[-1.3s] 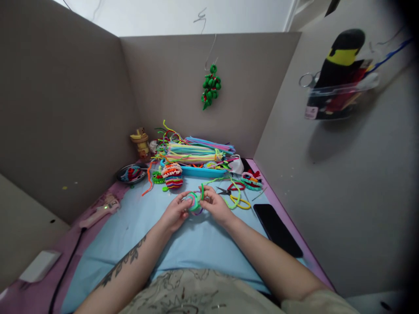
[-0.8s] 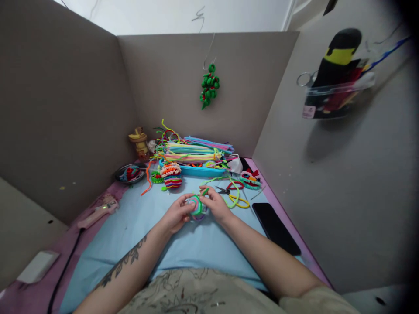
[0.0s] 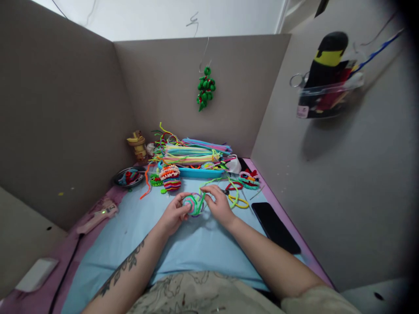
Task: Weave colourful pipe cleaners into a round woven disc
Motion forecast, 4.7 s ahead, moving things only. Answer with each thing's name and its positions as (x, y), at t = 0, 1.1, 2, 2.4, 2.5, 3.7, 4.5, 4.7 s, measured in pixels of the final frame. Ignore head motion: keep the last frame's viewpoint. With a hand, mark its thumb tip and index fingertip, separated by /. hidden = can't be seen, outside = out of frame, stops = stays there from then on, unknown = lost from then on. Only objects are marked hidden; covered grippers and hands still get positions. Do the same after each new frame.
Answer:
right hand: (205, 195)/(200, 191) (200, 204)/(196, 206) (200, 208)/(197, 202) (198, 210)/(198, 207) (197, 210)/(198, 207) (196, 205)/(195, 196) (195, 207)/(195, 202) (195, 204)/(196, 203)

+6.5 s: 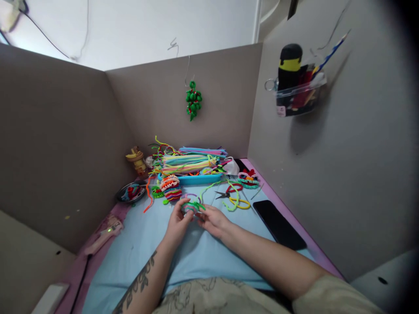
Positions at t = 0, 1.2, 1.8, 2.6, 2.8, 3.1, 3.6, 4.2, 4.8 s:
round woven pipe cleaner disc: (193, 207) (195, 212) (196, 216) (193, 211) (194, 214) (197, 218) (190, 208) (192, 208) (196, 205)
left hand: (194, 211)/(190, 200) (194, 211)/(192, 203) (193, 213)/(195, 205) (193, 211)/(189, 197) (194, 213)/(192, 199) (197, 218)/(196, 201) (191, 211)/(184, 194) (196, 214)/(189, 198) (193, 213)/(185, 200)

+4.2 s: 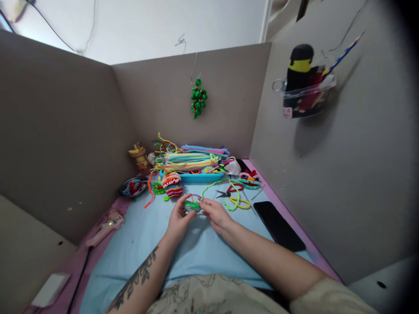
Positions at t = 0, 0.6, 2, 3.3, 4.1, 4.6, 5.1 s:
left hand: (197, 211)/(191, 195) (193, 210)/(186, 197) (194, 210)/(196, 209) (193, 206)/(192, 209) (194, 206)/(194, 212) (193, 206)/(192, 211) (190, 204)/(191, 204)

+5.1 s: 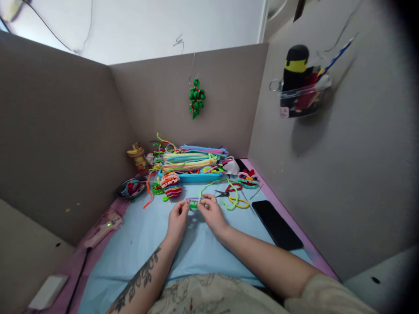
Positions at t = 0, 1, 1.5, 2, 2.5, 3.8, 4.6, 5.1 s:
left hand: (188, 204)/(190, 204) (185, 202)/(184, 194) (191, 206)/(185, 198) (186, 203)/(185, 197) (185, 203)/(183, 199) (190, 205)/(193, 204) (189, 207)/(187, 207) (185, 202)/(183, 198)
right hand: (199, 204)/(199, 207) (196, 206)/(195, 208) (203, 196)/(202, 197) (202, 197)/(201, 198) (199, 203)/(199, 198) (205, 195)/(204, 195) (201, 201)/(200, 203) (200, 202)/(198, 200)

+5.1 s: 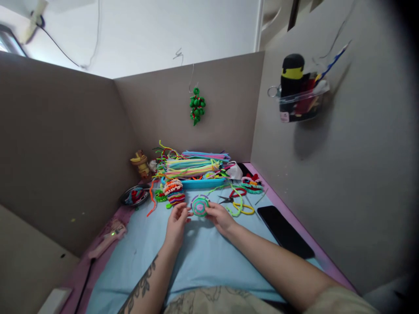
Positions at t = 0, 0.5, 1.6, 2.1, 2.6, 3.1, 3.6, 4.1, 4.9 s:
round woven pipe cleaner disc: (200, 207) (197, 209) (186, 208) (183, 209) (185, 211) stops
left hand: (188, 209)/(187, 205) (196, 216)/(190, 201) (172, 206)/(180, 200) (166, 209)/(177, 201) stops
right hand: (204, 209)/(202, 208) (201, 213)/(199, 214) (177, 168)/(172, 165) (170, 169)/(174, 170) (171, 165)/(173, 165) (173, 174)/(174, 174) (168, 174)/(169, 174) (171, 173)/(171, 173) (112, 181)/(112, 183)

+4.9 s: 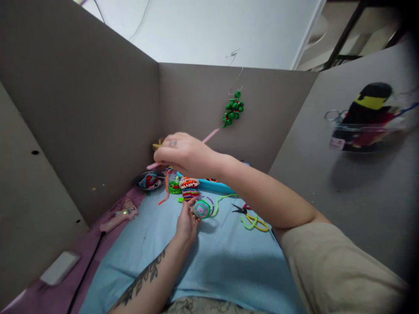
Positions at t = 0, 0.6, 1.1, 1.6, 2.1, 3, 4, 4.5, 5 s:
round woven pipe cleaner disc: (202, 208) (202, 210) (203, 211) (199, 211) (208, 215) hidden (224, 199) (219, 202) (217, 204)
pink pipe cleaner: (204, 141) (226, 160) (232, 161) (232, 161) (232, 161) (232, 161) hidden hidden hidden
pale yellow pipe cleaner: hidden hidden hidden hidden (174, 202) (125, 215) (260, 223) (254, 232) (254, 234)
left hand: (186, 200)/(196, 197) (186, 201)/(195, 199) (188, 202)/(197, 200) (190, 200)/(195, 199) (200, 205)/(203, 205) (205, 209)/(204, 206) (218, 199)/(212, 189) (215, 200)/(210, 192) (216, 203)/(208, 189)
right hand: (162, 159)/(156, 161) (208, 156)/(205, 157) (191, 165)/(192, 167) (119, 142)/(121, 144) (175, 188)/(171, 187) (127, 206)/(121, 203) (232, 191)/(229, 193) (227, 197)/(230, 203) (226, 199)/(223, 199)

